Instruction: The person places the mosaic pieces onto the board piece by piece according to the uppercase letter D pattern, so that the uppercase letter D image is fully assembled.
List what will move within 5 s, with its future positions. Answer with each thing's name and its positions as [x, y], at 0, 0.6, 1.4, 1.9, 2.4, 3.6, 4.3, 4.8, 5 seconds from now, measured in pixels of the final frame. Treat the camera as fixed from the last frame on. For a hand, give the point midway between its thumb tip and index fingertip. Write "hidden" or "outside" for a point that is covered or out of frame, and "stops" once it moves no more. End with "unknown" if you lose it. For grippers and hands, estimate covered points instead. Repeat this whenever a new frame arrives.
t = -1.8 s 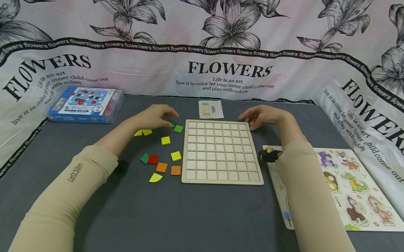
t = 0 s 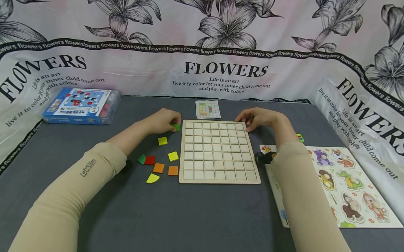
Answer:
light green square tile: [177, 127] [195, 121] [198, 130] stops
left hand: [181, 129] [199, 121] [202, 129] [202, 130] [202, 130] [157, 116] [148, 126] stops

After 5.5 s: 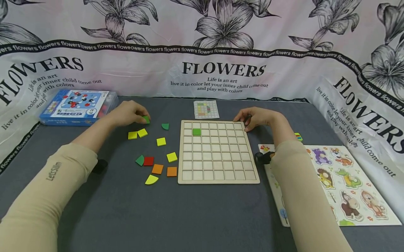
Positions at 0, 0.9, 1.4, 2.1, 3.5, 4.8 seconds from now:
light green square tile: [146, 120] [201, 114] [207, 126] [206, 132] stops
left hand: [152, 120] [205, 115] [210, 125] [210, 130] [188, 126] [165, 142]

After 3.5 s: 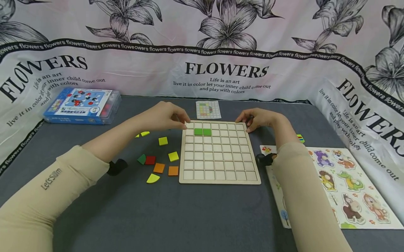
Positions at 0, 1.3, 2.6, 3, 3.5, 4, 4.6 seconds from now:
yellow square tile: [163, 141] [163, 141] [163, 140] [163, 140] [165, 138] [175, 130] [193, 124]
left hand: [190, 126] [167, 142] [167, 142] [168, 142] [170, 141] [183, 129] [198, 122]

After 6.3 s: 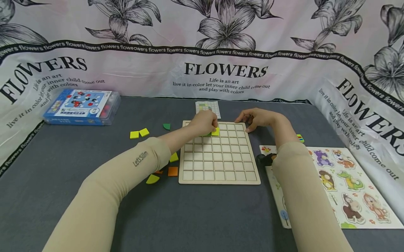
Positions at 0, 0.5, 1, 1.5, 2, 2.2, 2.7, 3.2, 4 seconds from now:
left hand: [219, 130] [220, 132] [219, 130] [203, 111] [174, 108] [170, 113] [171, 124] [172, 127] [175, 125]

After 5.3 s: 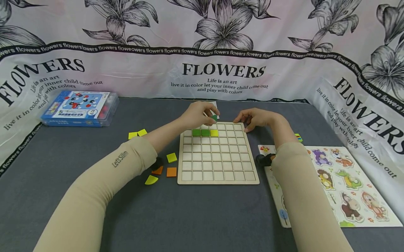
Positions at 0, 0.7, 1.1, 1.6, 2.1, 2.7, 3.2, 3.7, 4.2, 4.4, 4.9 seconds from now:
dark green quarter-circle tile: [215, 117] [225, 136] [224, 139] stops
red square tile: [148, 161] [148, 161] [148, 161] [148, 161] [148, 161] [148, 161] [148, 161] [148, 161] [149, 162] [149, 162] [153, 153]
left hand: [219, 120] [230, 134] [229, 138] [230, 140] [229, 139] [200, 117] [164, 121] [156, 152] [154, 161] [154, 161] [158, 154]

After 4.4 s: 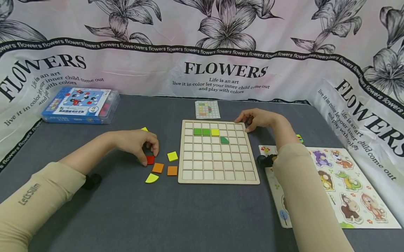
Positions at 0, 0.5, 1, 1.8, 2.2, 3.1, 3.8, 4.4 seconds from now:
red square tile: [150, 160] [155, 151] [168, 141] [207, 140] [217, 142] [227, 145] [226, 147] [226, 148]
left hand: [155, 160] [159, 152] [173, 142] [209, 137] [218, 140] [229, 143] [226, 146] [228, 147]

